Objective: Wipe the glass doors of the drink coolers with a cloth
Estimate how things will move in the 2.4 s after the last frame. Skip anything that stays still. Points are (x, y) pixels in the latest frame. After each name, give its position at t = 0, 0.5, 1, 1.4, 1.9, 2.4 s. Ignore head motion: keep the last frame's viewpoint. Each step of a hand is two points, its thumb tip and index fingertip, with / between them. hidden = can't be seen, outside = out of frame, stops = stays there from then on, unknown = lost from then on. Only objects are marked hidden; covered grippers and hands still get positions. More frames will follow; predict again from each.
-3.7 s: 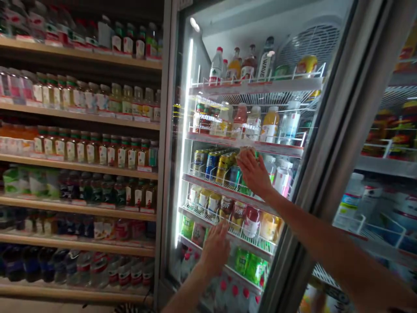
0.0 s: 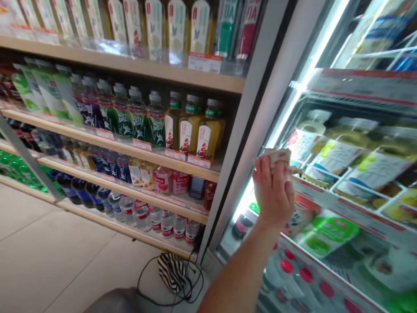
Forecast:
crumpled beige cloth: (277, 159) outside hidden hidden hidden hidden
left hand: (301, 188)/(292, 163) outside unknown

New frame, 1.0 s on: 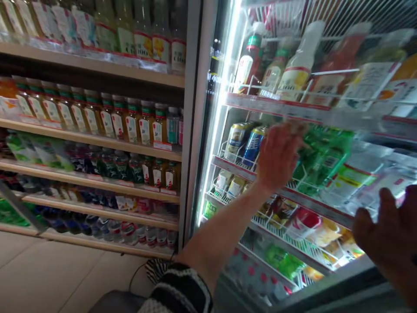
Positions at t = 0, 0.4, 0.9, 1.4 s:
crumpled beige cloth: (295, 130) (307, 92) (399, 106) outside
left hand: (289, 157)/(291, 137) (308, 132)/(314, 104) (345, 129)/(396, 97) (356, 108)/outside

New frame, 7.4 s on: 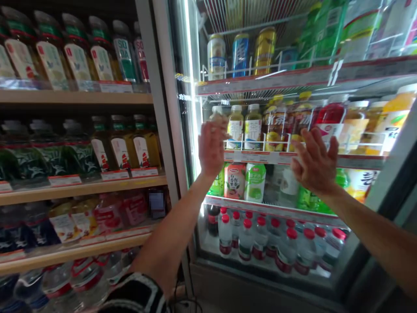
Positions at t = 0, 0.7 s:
crumpled beige cloth: (218, 123) (266, 159)
left hand: (230, 146)/(230, 128) (241, 166)/(253, 155)

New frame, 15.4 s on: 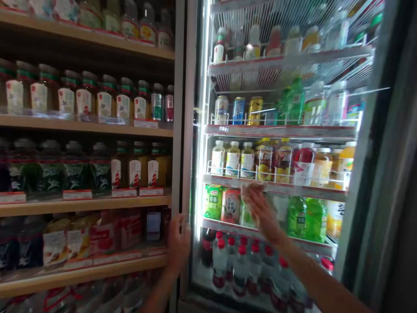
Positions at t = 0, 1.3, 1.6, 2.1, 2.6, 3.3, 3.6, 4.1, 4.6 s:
crumpled beige cloth: (251, 189) (287, 196) (253, 199) (243, 187) (200, 174) (260, 186) (248, 166) (268, 193) (242, 189)
left hand: (194, 221)/(196, 210) (246, 197)/(248, 182) (238, 191)/(238, 175) (246, 203)/(245, 188) (209, 186)/(208, 173) (244, 197)/(257, 189) (244, 184)/(250, 171) (251, 194)/(265, 192) (229, 198)/(240, 195)
right hand: (252, 210)/(242, 199) (290, 207)/(282, 192) (265, 210)/(254, 197) (240, 206)/(239, 191) (282, 202)/(284, 186) stops

